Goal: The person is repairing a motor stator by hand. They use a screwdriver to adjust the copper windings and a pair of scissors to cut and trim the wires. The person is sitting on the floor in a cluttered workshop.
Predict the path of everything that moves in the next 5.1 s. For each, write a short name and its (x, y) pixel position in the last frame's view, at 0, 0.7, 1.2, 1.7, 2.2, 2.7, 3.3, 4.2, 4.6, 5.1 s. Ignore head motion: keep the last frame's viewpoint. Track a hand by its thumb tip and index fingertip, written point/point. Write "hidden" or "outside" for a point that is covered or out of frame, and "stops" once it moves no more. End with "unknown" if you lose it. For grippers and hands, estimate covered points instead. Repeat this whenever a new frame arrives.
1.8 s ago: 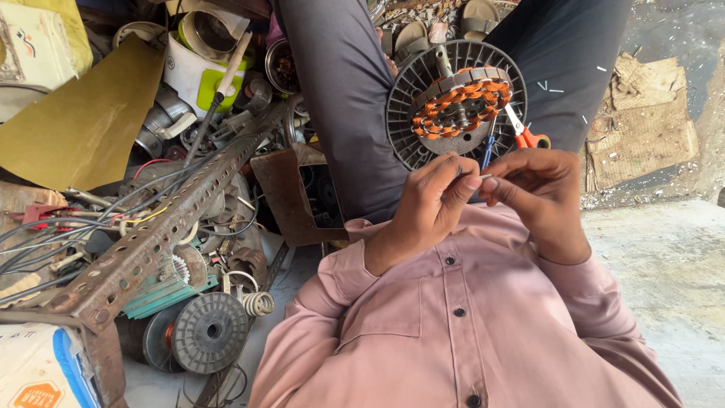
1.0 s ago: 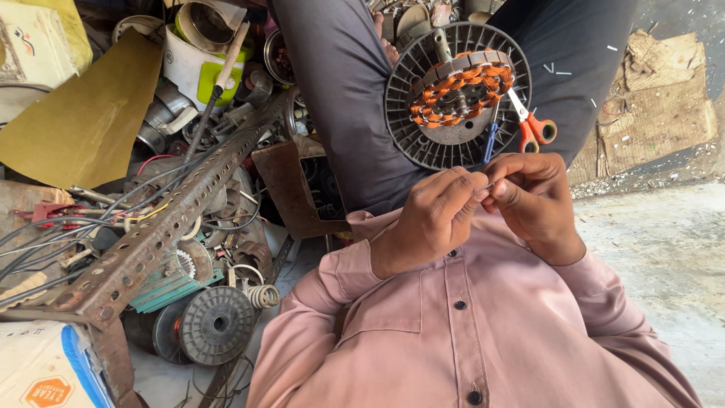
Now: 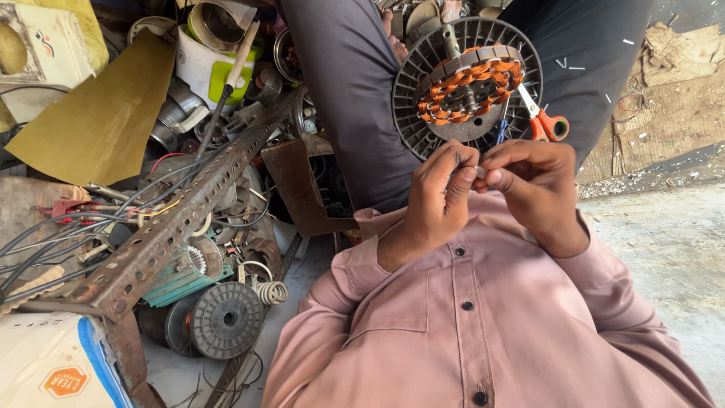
motor stator with copper windings: (469, 84) (469, 84) (469, 84) (469, 84) (448, 93) (450, 97) (448, 98) (443, 100) (445, 116) (448, 133)
small white insulation paper piece: (480, 171) (482, 170) (479, 170) (469, 121) (460, 79) (443, 79) (425, 82) (428, 88) (433, 93) hidden
left hand: (474, 162)/(472, 165) (476, 162)/(477, 163) (472, 161)/(471, 159) (414, 101)/(384, 87) (433, 91)/(415, 53) (424, 84)/(422, 68) (423, 89)/(415, 75) (415, 86)/(415, 66) (427, 91)/(419, 72) (427, 99)/(424, 87)
right hand: (491, 174)/(488, 165) (494, 175)/(492, 165) (486, 171)/(485, 167) (472, 118)/(475, 115) (465, 72)/(464, 72) (449, 78)/(446, 70) (437, 75)/(431, 64) (449, 73)/(432, 71) (446, 93)/(467, 75) (466, 136)/(506, 79)

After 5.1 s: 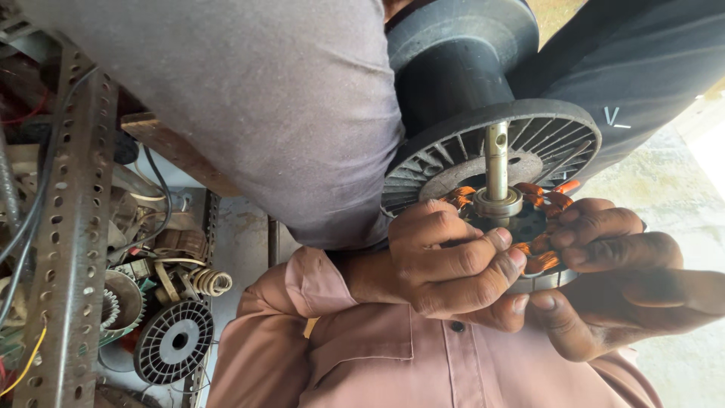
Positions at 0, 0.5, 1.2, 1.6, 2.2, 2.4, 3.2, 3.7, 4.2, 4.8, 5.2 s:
motor stator with copper windings: (504, 232) (504, 220) (528, 257) (530, 262) (523, 253) (522, 248) (515, 243) stops
blue-handled screwdriver: hidden hidden hidden hidden (668, 258) (650, 262) (610, 299) (597, 281) (605, 293) (598, 285) (604, 317)
left hand: (525, 287)/(522, 261) (530, 275)/(513, 236) (574, 320)/(580, 304) (589, 323)/(599, 311) (584, 309)/(587, 297) (579, 307)/(589, 294) (581, 302)/(577, 282) (581, 298)/(583, 283) (584, 303)/(578, 285) (580, 300)/(573, 280) (590, 305)/(582, 282)
right hand: (547, 290)/(650, 251) (604, 317)/(610, 239) (603, 215)/(620, 198) (557, 246)/(555, 246) outside (723, 296)/outside (641, 308)/(577, 280) (589, 276)/(551, 262) (591, 280)/(555, 265) (581, 275)/(561, 263) (639, 319)/(579, 281)

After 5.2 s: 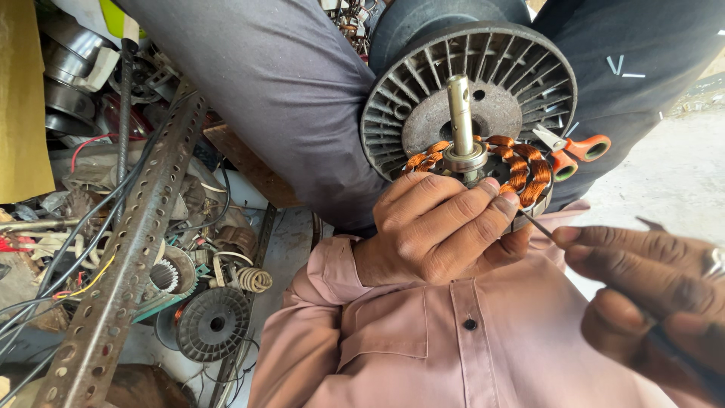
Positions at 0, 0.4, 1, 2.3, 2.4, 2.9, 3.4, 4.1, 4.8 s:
motor stator with copper windings: (477, 182) (472, 187) (457, 191) (444, 195) (447, 195) (463, 199) (461, 163) (449, 147) (418, 170)
blue-handled screwdriver: (623, 300) (640, 292) (636, 310) (635, 313) (636, 304) hidden hidden outside hidden
left hand: (526, 220)/(513, 193) (513, 214)/(510, 197) (502, 219)/(499, 201) (495, 225)/(491, 204) (497, 224)/(491, 205) (495, 231)/(477, 205) (455, 177)/(438, 143) (454, 163)/(436, 130) (344, 201)/(350, 153)
right hand: (648, 286)/(587, 255) (605, 260)/(582, 253) (604, 268)/(591, 257) (600, 254)/(592, 236) (590, 216)/(584, 197) (609, 106)/(611, 88) outside outside outside

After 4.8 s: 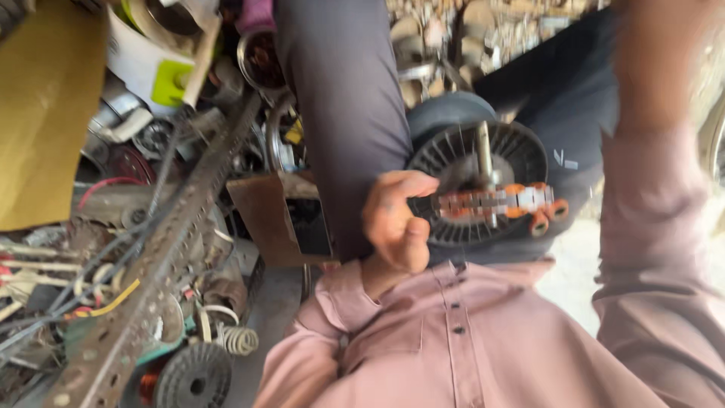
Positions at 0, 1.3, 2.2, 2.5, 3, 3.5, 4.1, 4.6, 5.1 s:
motor stator with copper windings: (489, 202) (512, 241) stops
orange-handled scissors: (548, 214) (581, 267) (504, 329) (507, 326) (510, 315) (504, 319) (504, 318) (546, 246) (539, 240)
small white insulation paper piece: hidden (489, 332) (504, 344) (505, 341) (509, 323) (503, 323) (501, 320) (492, 316) (513, 324)
left hand: (426, 221)/(427, 190) (482, 332)/(480, 323) (496, 344)/(495, 339) (497, 343)/(497, 337) (493, 325)/(487, 319) (497, 325)/(499, 315) (497, 323)/(498, 312) (484, 318)/(487, 302) (504, 331)/(505, 323)
right hand: outside/(612, 9) (573, 288)/(585, 267) (492, 368)/(501, 335) (497, 364)/(505, 337) (502, 354)/(511, 328) (495, 358)/(504, 328) (497, 353)/(507, 329) (542, 270)/(567, 266) (530, 316)/(523, 307)

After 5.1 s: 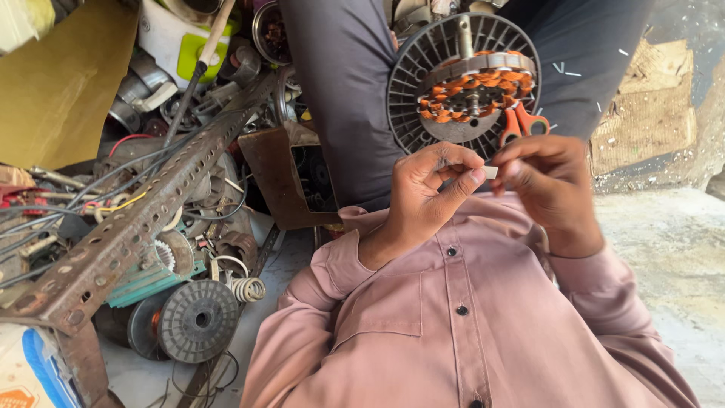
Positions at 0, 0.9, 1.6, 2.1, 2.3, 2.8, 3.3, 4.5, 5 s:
motor stator with copper windings: (476, 87) (476, 87) (476, 87) (476, 87) (476, 87) (476, 87) (476, 87) (461, 85) (463, 89)
small white insulation paper piece: (491, 172) (505, 192) (487, 182) (490, 183) (485, 182) (498, 193) (486, 170) (486, 87) (479, 88)
left hand: (478, 173)/(478, 165) (501, 196)/(495, 178) (481, 179)/(464, 167) (485, 190)/(483, 179) (486, 183)/(485, 184) (502, 189)/(496, 187) (485, 174)/(479, 165) (459, 82)/(450, 58) (459, 89)/(455, 73)
right hand: (509, 165)/(501, 159) (517, 194)/(509, 188) (487, 189)/(490, 175) (496, 183)/(493, 167) (499, 186)/(497, 177) (509, 193)/(502, 186) (486, 179)/(489, 169) (501, 76)/(497, 76) (486, 88)/(489, 80)

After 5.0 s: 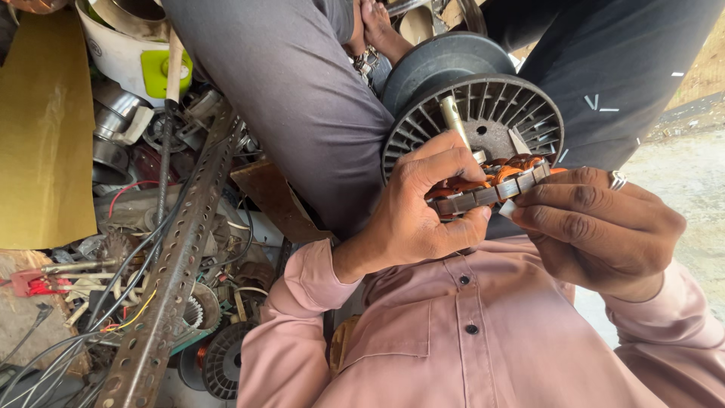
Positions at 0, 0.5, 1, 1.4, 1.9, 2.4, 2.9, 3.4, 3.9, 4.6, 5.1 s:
motor stator with copper windings: (487, 187) (482, 185) (477, 185) (478, 186) (475, 185) (475, 181) (465, 173) (465, 184) (492, 226) (499, 243) (503, 273)
orange-handled scissors: (521, 144) (521, 144) (521, 144) (521, 144) (521, 144) (521, 144) (521, 144) (521, 144) (521, 144) (521, 144) (601, 163)
small white insulation paper piece: (507, 209) (496, 203) (488, 203) (485, 205) (487, 206) (490, 209) hidden hidden hidden hidden hidden
left hand: (482, 211)/(476, 189) (477, 211)/(472, 189) (479, 210)/(468, 184) (476, 208)/(461, 185) (465, 206)/(461, 183) (486, 214)/(467, 177) (472, 197)/(463, 180) (483, 229)/(451, 160) (504, 287)/(465, 207) (519, 266)/(526, 257) (486, 287)/(466, 265)
right hand: (516, 204)/(521, 205) (504, 200)/(511, 198) (498, 201)/(501, 194) (500, 209)/(494, 197) (510, 200)/(495, 195) (506, 213)/(521, 194) (489, 213)/(513, 196) (509, 218)/(525, 182) (582, 251)/(551, 194) (614, 268)/(621, 239) (628, 222)/(633, 214)

